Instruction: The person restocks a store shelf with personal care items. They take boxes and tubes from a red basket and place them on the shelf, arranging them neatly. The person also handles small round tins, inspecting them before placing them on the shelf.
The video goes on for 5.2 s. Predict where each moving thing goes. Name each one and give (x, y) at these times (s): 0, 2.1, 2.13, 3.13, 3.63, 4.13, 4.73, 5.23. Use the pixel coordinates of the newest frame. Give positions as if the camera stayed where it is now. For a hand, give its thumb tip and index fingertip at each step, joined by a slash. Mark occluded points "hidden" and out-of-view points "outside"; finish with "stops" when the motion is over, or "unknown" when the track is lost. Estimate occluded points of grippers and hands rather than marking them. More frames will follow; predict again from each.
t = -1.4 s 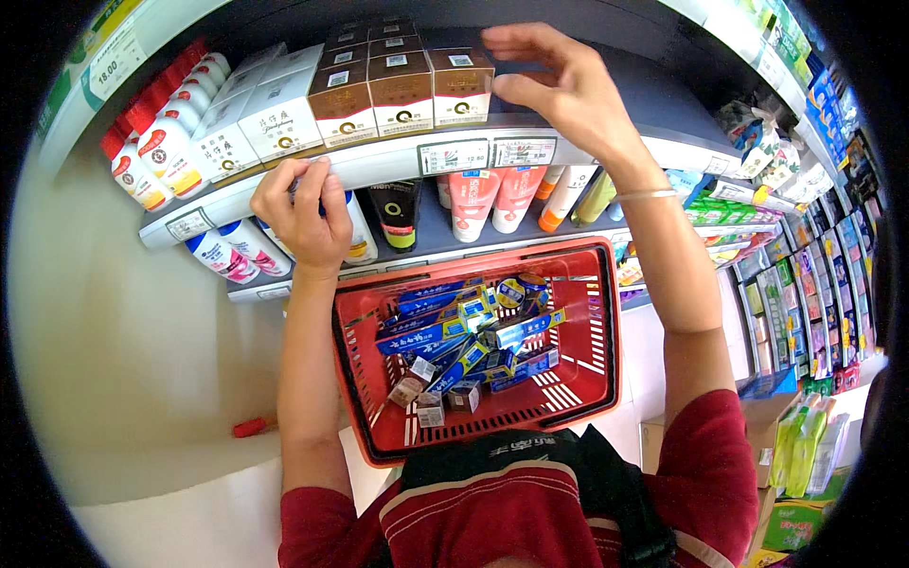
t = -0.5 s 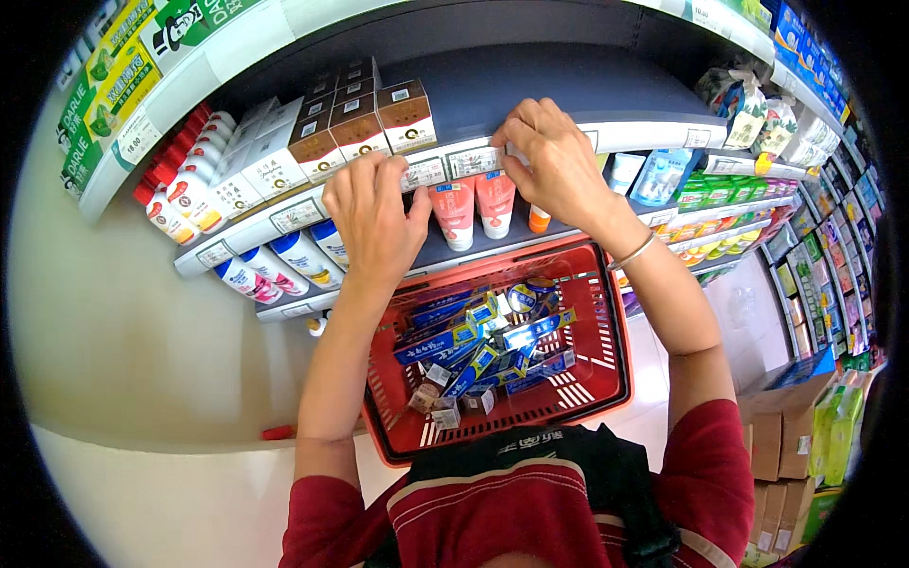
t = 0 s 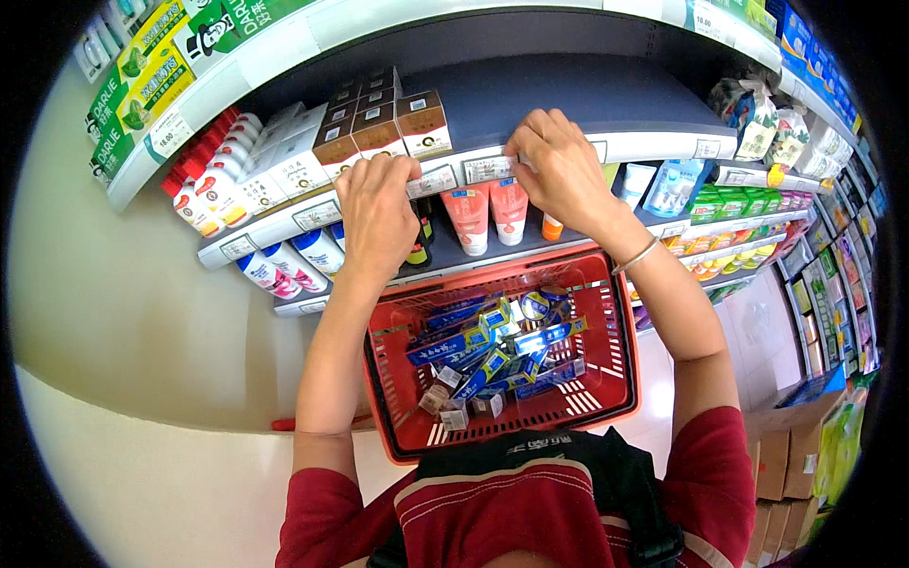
brown and white small carton: (449, 378) (444, 360) (446, 355) (436, 86) (420, 88) stops
brown and white small carton: (435, 399) (435, 399) (435, 399) (435, 399) (435, 399) (435, 399) (435, 406) (455, 342)
left hand: (400, 183)/(412, 175) (349, 196)/(347, 188) stops
right hand: (525, 160)/(523, 156) (458, 357)/(441, 334) (462, 353)/(442, 328) (453, 85)/(443, 75) (444, 72)/(436, 64) (439, 382)/(435, 375) (441, 413)/(438, 395) (458, 341)/(442, 335)

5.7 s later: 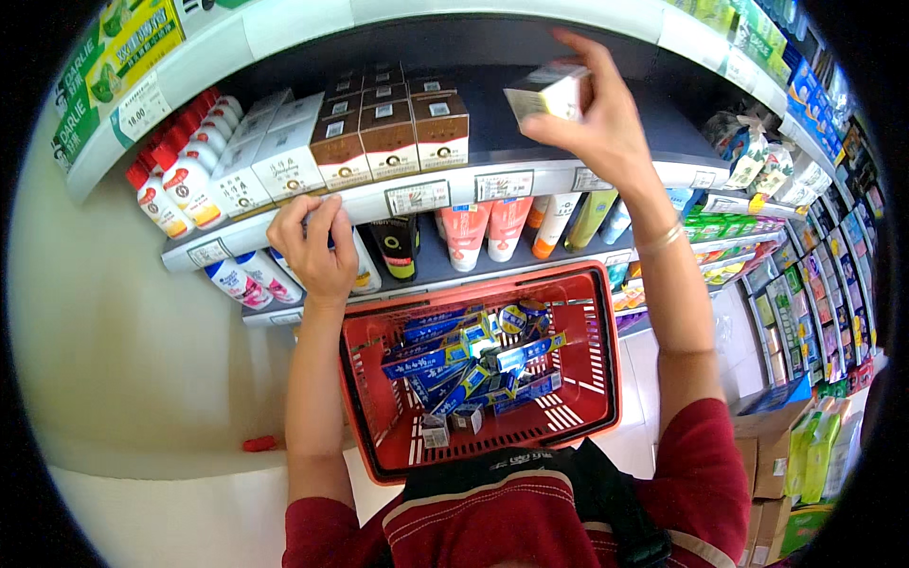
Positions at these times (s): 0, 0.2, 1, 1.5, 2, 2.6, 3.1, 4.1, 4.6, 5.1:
brown and white small carton: (548, 97) (517, 95) (434, 71) hidden hidden hidden (430, 76) stops
brown and white small carton: (436, 432) (436, 432) (436, 432) (436, 432) (436, 432) (441, 397) (532, 253) (429, 60) hidden hidden
right hand: (529, 131)/(552, 52) (509, 116)/(504, 53) (433, 64)/(425, 62) (471, 73)/(476, 72) (467, 414)/(441, 406) (450, 412)/(424, 394) (550, 262)/(513, 177) (419, 53)/(417, 53) (466, 117)/(458, 114) (476, 435)/(469, 410)

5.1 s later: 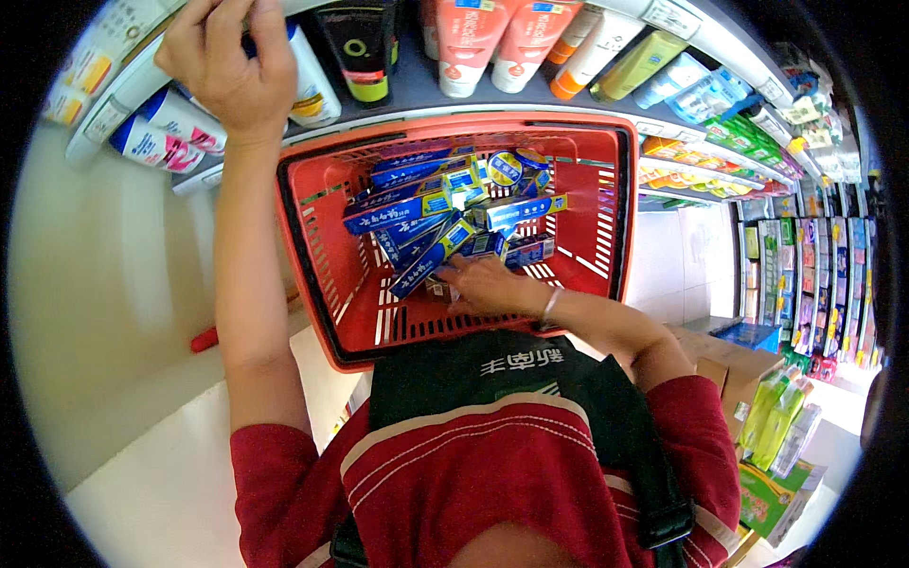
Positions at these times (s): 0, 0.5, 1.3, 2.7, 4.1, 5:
brown and white small carton: (445, 287) (440, 284) (510, 258) outside outside hidden
left hand: outside outside (267, 0)/outside (277, 22)/outside (283, 22)/outside (273, 26)/outside
right hand: (454, 308)/(447, 275) (433, 311)/(423, 281) (521, 240)/(462, 218) outside unknown

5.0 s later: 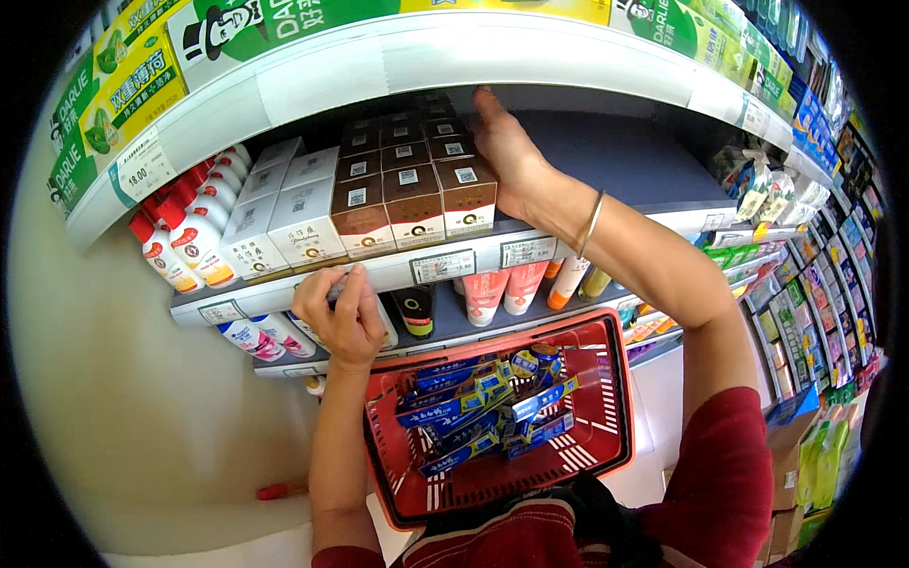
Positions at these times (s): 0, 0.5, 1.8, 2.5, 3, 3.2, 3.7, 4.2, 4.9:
round blue and yellow tin: (524, 365) (524, 365) (524, 365) (524, 365) (524, 365) (524, 365) (524, 365) (511, 379) (471, 435)
right hand: (473, 93)/(430, 121) (536, 78)/(490, 101) (568, 235)/(563, 233) (558, 231)/(554, 227) (574, 253)/(572, 250) (546, 339)/(549, 336) (535, 366)/(538, 357) (518, 388)/(513, 372) (521, 364)/(529, 348)

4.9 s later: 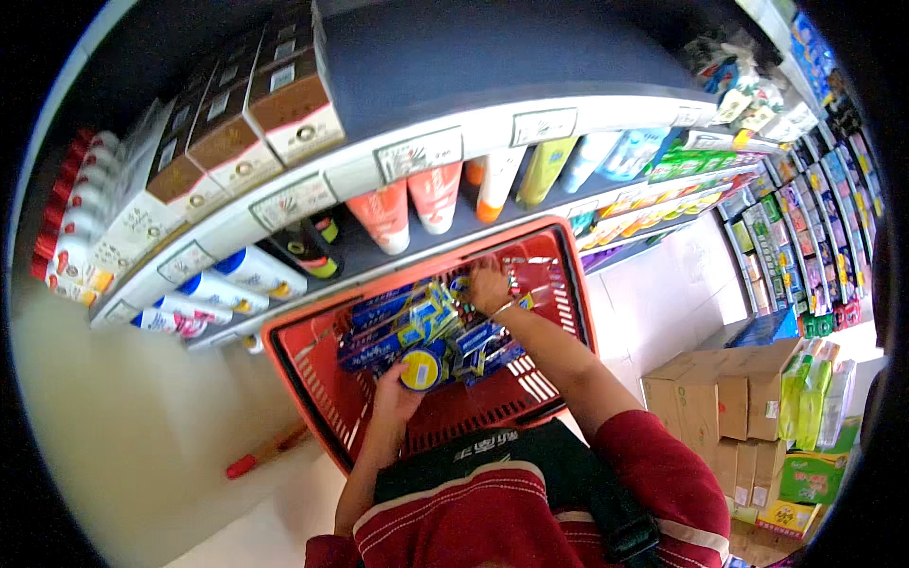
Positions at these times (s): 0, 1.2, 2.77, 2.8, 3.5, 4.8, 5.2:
round blue and yellow tin: (419, 369) (428, 370) (456, 405) (455, 404) (449, 393) (459, 398) (457, 395)
round blue and yellow tin: (463, 288) (467, 358) (475, 359) (474, 358) (467, 355) (468, 343) (465, 344)
left hand: (406, 362)/(415, 350) (427, 364)/(421, 323) (459, 372)/(460, 351) (458, 370)/(458, 350) (455, 367)/(448, 346) (447, 366)/(452, 361) (441, 361)/(448, 360)
right hand: (470, 280)/(477, 261) (482, 358)/(473, 345) (494, 353)/(481, 337) (496, 351)/(481, 332) (494, 354)/(480, 325) (494, 344)/(486, 352) (490, 352)/(484, 356)

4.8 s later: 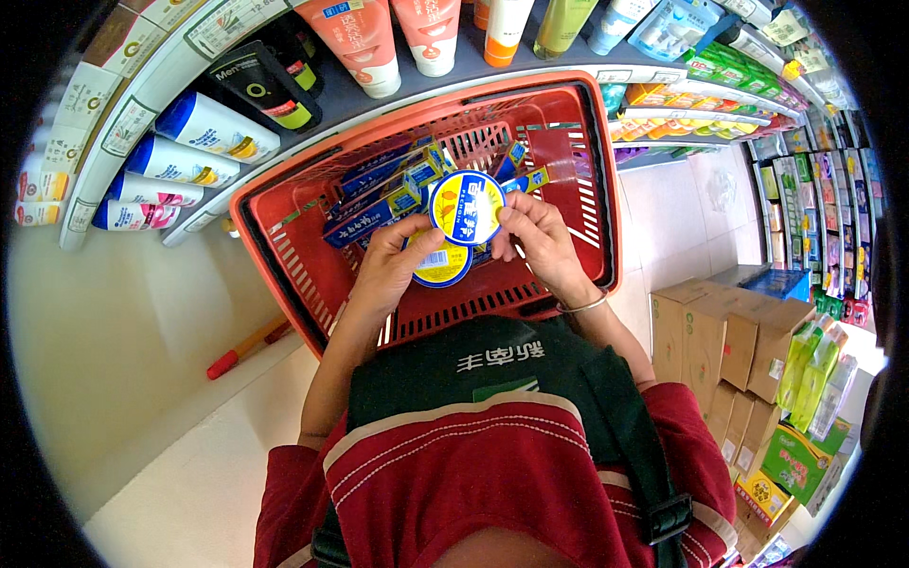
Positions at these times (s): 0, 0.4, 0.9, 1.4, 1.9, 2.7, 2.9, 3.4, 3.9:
round blue and yellow tin: (440, 260) (437, 255) (434, 245) (445, 262) (453, 235) (439, 232) stops
round blue and yellow tin: (467, 207) (464, 209) (489, 206) (494, 283) (507, 277) (539, 247) stops
left hand: (440, 234)/(448, 230) (433, 228)/(443, 229) (422, 236)/(438, 216) (431, 235)/(459, 225) (431, 235)/(438, 217) (418, 230)/(421, 205) stops
right hand: (499, 210)/(489, 220) (494, 220)/(486, 225) (510, 213)/(493, 174) (465, 255)/(454, 232) (481, 229)/(479, 241) (520, 195)/(483, 217) (521, 196)/(481, 220) (530, 197)/(476, 221) (536, 195)/(475, 216)

